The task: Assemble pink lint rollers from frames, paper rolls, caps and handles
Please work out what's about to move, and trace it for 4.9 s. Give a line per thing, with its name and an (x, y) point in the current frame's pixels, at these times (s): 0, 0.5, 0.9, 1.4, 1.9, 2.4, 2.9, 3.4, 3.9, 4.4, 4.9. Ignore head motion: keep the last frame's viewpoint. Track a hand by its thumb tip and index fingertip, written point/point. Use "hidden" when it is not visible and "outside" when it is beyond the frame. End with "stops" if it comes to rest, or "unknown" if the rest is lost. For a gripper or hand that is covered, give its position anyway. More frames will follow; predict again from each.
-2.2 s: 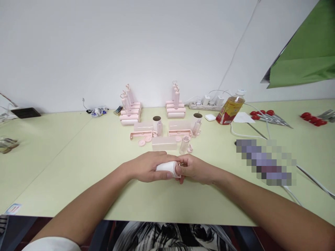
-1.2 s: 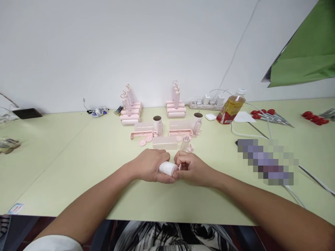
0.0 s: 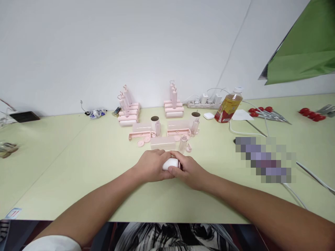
white paper roll: (170, 165) (162, 151) (158, 150) (155, 150) (154, 150) (155, 150) (158, 152) (160, 154) (159, 155) (161, 151) (162, 150)
pink roller frame: (179, 165) (169, 147) (165, 153) (162, 153) (161, 153) (162, 152) (165, 155) (167, 157) (168, 155) (170, 152) (171, 151)
clear pink handle: (183, 144) (183, 144) (184, 143) (178, 157) (177, 158) (177, 156) (180, 158) (182, 160) (182, 159) (181, 155) (182, 154)
left hand: (174, 173)/(170, 160) (171, 154)/(167, 148) (167, 150)/(163, 142) (163, 149)/(161, 141) (162, 150)/(161, 139) (162, 149)/(161, 139) (166, 150)/(164, 141) (170, 154)/(166, 144) unknown
right hand: (170, 169)/(166, 160) (189, 141)/(192, 136) (179, 148)/(182, 145) (176, 163)/(176, 158) (176, 162)/(172, 153) (178, 160)/(173, 153) (180, 163)/(175, 151) (185, 168)/(182, 148) (178, 162)/(175, 156) (179, 160)/(176, 154) (185, 157)/(179, 153)

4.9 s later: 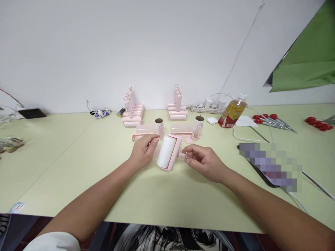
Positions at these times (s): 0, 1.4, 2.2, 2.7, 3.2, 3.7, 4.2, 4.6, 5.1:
white paper roll: (165, 152) (151, 154) (152, 156) (153, 157) (152, 156) (167, 140) (167, 137) (164, 139) (165, 142)
pink roller frame: (174, 153) (158, 154) (160, 156) (161, 156) (161, 156) (178, 139) (177, 138) (172, 139) (174, 142)
clear pink handle: (185, 157) (178, 153) (177, 157) (177, 156) (178, 156) (198, 142) (196, 141) (190, 143) (191, 138)
pink heart-loop handle cap: hidden (198, 150) (198, 157) (196, 157) (198, 158) (227, 145) (224, 146) (214, 148) (218, 135)
translucent pink roller cover: (173, 147) (173, 147) (173, 147) (173, 147) (173, 147) (161, 138) (152, 132) (156, 137) (167, 142)
left hand: (159, 143)/(161, 138) (162, 145)/(157, 136) (165, 148)/(158, 137) (166, 148)/(157, 137) (166, 148)/(157, 138) (163, 146)/(164, 140) (155, 138)/(150, 130) (159, 145)/(154, 131) (159, 141)/(167, 140)
right hand: (188, 161)/(183, 156) (198, 151)/(199, 150) (192, 157)/(190, 159) (192, 155)/(193, 159) (191, 146)/(191, 158) (239, 134)/(217, 146) (226, 136)/(214, 146) (213, 140)/(205, 148) (199, 141)/(196, 132)

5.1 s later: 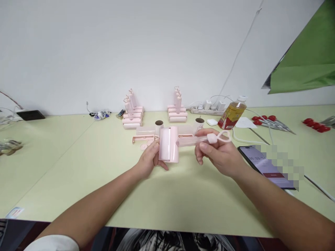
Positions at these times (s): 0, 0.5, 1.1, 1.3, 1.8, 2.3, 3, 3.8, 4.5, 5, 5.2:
pink roller frame: (174, 144) (158, 100) (158, 108) stops
clear pink handle: (192, 141) (161, 88) (159, 102) (160, 102) (159, 99) stops
pink heart-loop handle cap: (219, 137) (164, 72) (159, 92) (160, 91) stops
translucent pink roller cover: (168, 145) (159, 105) (158, 112) stops
white paper roll: (198, 125) (198, 125) (198, 125) (198, 125) (198, 125) (198, 125) (197, 108) (165, 150) (167, 156) (170, 158) (169, 159)
round pink end cap: (180, 143) (180, 143) (180, 143) (180, 143) (180, 143) (180, 143) (180, 143) (183, 155) (185, 158) (183, 152) (179, 154)
left hand: (159, 143)/(168, 142) (173, 157)/(176, 158) (177, 163)/(177, 161) (178, 163)/(177, 161) (177, 163)/(177, 161) (177, 164)/(177, 162) (175, 158)/(175, 156) (172, 156)/(169, 148) (170, 163)/(169, 152) (174, 166)/(174, 154) (175, 166)/(175, 154)
right hand: (200, 144)/(196, 135) (157, 83)/(160, 83) (156, 98)/(158, 99) (156, 100)/(158, 100) (157, 94)/(162, 94) (192, 116)/(196, 115) (202, 109)/(200, 103) (181, 157)/(177, 152) (183, 161)/(183, 158) (184, 155)/(189, 156) (181, 158)/(185, 159)

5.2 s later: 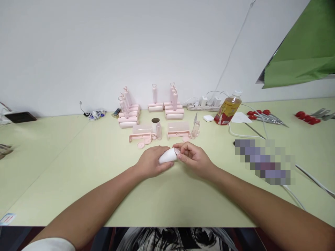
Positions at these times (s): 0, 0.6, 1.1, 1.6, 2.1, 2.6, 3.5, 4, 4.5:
white paper roll: (167, 156) (167, 156) (164, 150) (162, 153) (164, 149) (167, 155) (168, 154) stops
round pink end cap: (176, 151) (175, 152) (171, 145) (157, 142) (152, 146) hidden hidden hidden hidden
round pink end cap: (186, 139) (186, 139) (186, 139) (187, 141) (189, 150) (181, 149) (178, 149) (173, 144) (175, 147)
left hand: (173, 164)/(172, 152) (174, 162)/(174, 151) (170, 155)/(168, 146) (164, 149)/(156, 141) (160, 147)/(156, 141) (165, 162)/(163, 151) (174, 161)/(175, 150) (171, 156)/(170, 147) (174, 158)/(174, 147)
right hand: (178, 155)/(183, 156) (177, 156)/(177, 153) (181, 162)/(184, 135) (188, 149)/(185, 140) (189, 153)/(187, 152) (179, 154)/(185, 155) (182, 154)/(182, 141) (197, 145)/(224, 118) (174, 178)/(175, 141)

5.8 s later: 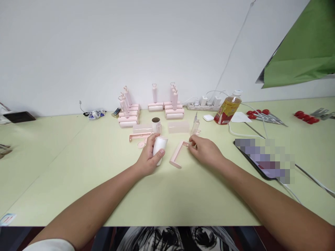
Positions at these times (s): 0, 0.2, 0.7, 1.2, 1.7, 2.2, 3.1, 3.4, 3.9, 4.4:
white paper roll: (159, 150) (160, 150) (159, 149) (162, 150) (163, 150) (165, 155) (169, 160) stops
pink roller frame: (177, 153) (176, 153) (179, 161) (179, 162) (176, 163) stops
left hand: (164, 150)/(160, 135) (164, 148)/(160, 136) (162, 146)/(160, 137) (167, 146)/(162, 138) (168, 147)/(163, 137) (171, 153)/(168, 142) (170, 166)/(182, 152) stops
right hand: (190, 146)/(188, 143) (185, 146)/(182, 141) (186, 147)/(184, 149) (189, 156)/(179, 150) (190, 165)/(180, 156) (182, 155)/(180, 156) (180, 152)/(177, 159) (179, 156)/(180, 160) (178, 154)/(182, 158) (174, 153)/(174, 155)

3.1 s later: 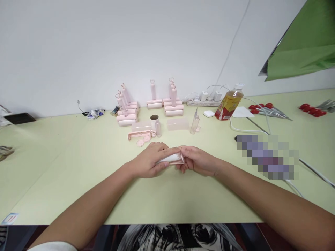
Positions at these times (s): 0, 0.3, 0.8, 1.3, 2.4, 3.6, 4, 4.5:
white paper roll: (169, 158) (170, 156) (170, 156) (169, 158) (166, 152) (155, 145) stops
pink roller frame: (175, 162) (175, 162) (176, 161) (175, 163) (174, 155) (162, 147) stops
clear pink handle: (195, 124) (195, 124) (195, 124) (195, 124) (195, 124) (179, 152) stops
left hand: (169, 164)/(181, 150) (170, 165)/(182, 151) (171, 164)/(182, 149) (169, 164)/(180, 150) (167, 160)/(172, 140) (160, 146)/(162, 133) stops
right hand: (179, 150)/(177, 157) (178, 153)/(180, 157) (177, 151)/(182, 155) (173, 151)/(174, 153) (176, 156)/(173, 142) (184, 159)/(178, 149) (182, 158)/(176, 149) (181, 159)/(173, 149)

